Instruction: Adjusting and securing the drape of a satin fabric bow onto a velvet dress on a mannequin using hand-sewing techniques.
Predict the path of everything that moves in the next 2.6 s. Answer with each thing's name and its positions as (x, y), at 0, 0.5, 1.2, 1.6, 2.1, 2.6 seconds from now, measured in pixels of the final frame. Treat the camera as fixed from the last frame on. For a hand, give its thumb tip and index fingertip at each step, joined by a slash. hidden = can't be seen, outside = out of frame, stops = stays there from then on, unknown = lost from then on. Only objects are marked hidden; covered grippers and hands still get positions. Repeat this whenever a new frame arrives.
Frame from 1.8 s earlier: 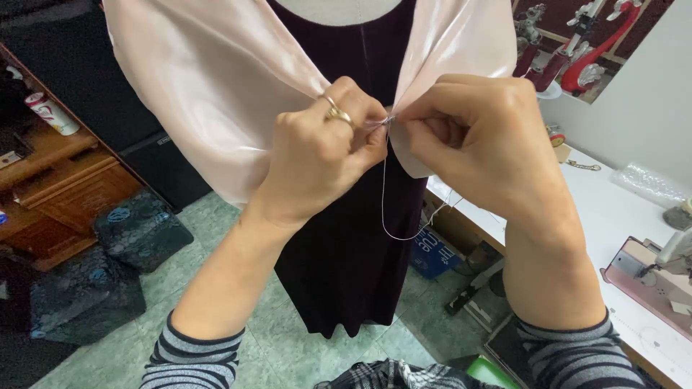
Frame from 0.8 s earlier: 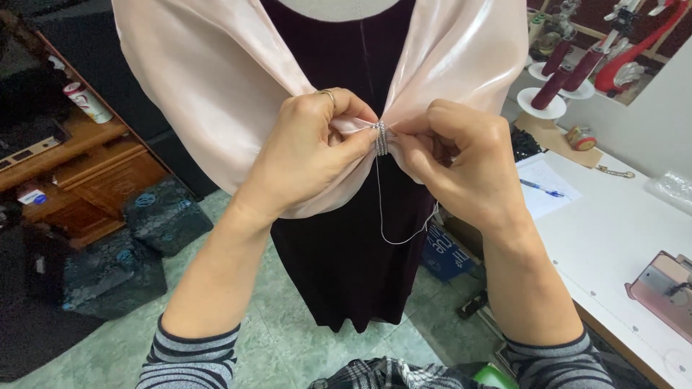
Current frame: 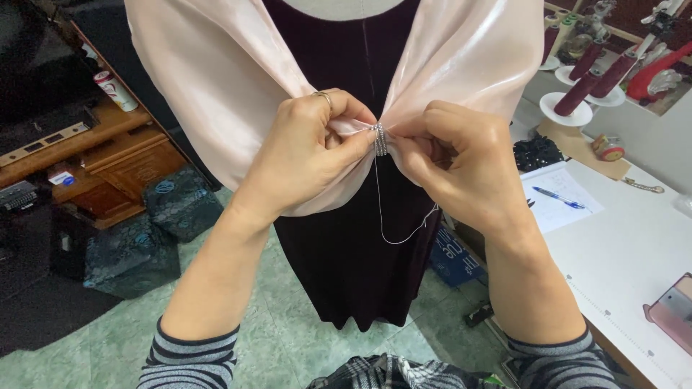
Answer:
right hand: (402, 138)/(390, 146) (403, 139)/(389, 145) (403, 140)/(401, 151) (406, 139)/(408, 151) (413, 141)/(422, 153) (399, 111)/(410, 112)

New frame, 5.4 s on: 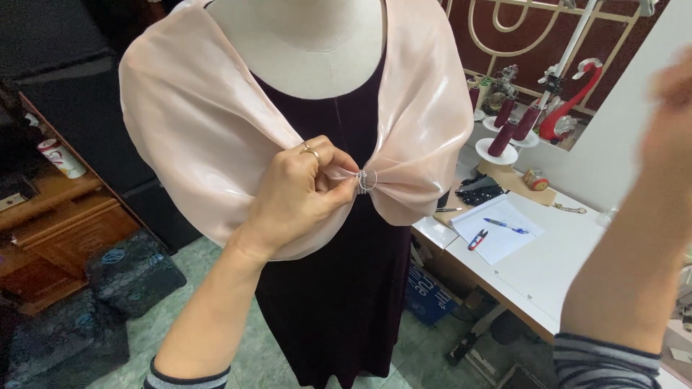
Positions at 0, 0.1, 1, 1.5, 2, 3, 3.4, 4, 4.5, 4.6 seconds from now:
sewing needle with white thread: (660, 86) (519, 89) (374, 169) (406, 147) (429, 126) (419, 89) (357, 151) (359, 162) stops
right hand: (676, 71)/(661, 73) (575, 74)/(549, 88) (378, 177)/(373, 171) (413, 145)/(401, 150) (442, 127)/(429, 128) (434, 87)/(396, 37) (359, 126)/(360, 139) (358, 155)/(363, 153) (361, 152)/(364, 158) (362, 152)/(362, 158)

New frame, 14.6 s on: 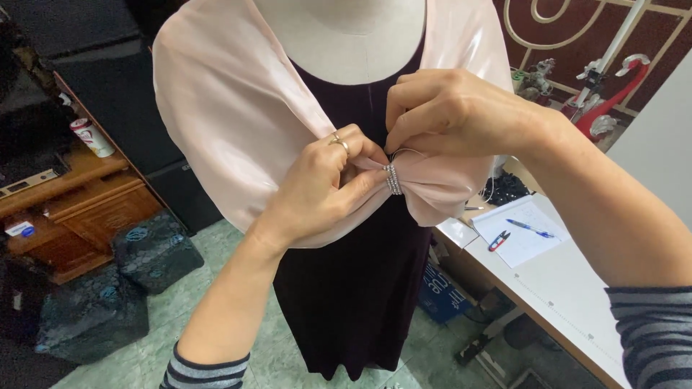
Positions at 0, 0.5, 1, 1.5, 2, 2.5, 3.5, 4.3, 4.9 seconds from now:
pink satin bow with rhinestone band: (394, 179) (393, 180) (394, 180) (395, 178) (396, 181) (389, 187) stops
sewing needle with white thread: (389, 157) (390, 157) (392, 160) (391, 158) (394, 159) (387, 162) (389, 174) (387, 176) (510, 204)
right hand: (390, 143)/(392, 151) (392, 142)/(394, 153) (394, 146)/(393, 157) (397, 151)/(395, 159) (403, 153)/(399, 155) (414, 166)/(420, 159) (391, 173)/(397, 174) (394, 171)/(398, 176) (528, 209)/(518, 206)

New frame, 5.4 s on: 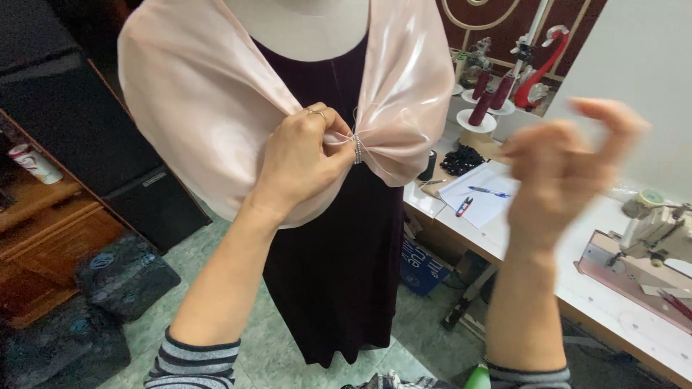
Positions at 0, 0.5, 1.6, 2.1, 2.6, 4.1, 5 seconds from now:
sewing needle with white thread: (519, 146) (364, 146) (436, 148) (503, 183) (469, 150) (390, 144) (425, 219)
left hand: (352, 144)/(345, 145) (360, 145)/(346, 145) (359, 148)/(347, 144) (353, 145)/(347, 148) (315, 113)/(296, 85) (348, 164)/(355, 154) (364, 180)/(377, 156)
right hand: (551, 129)/(559, 123) (363, 148)/(364, 144) (433, 144)/(435, 147) (505, 173)/(505, 176) (481, 149)/(465, 154) (390, 146)/(391, 143) (453, 233)/(425, 237)

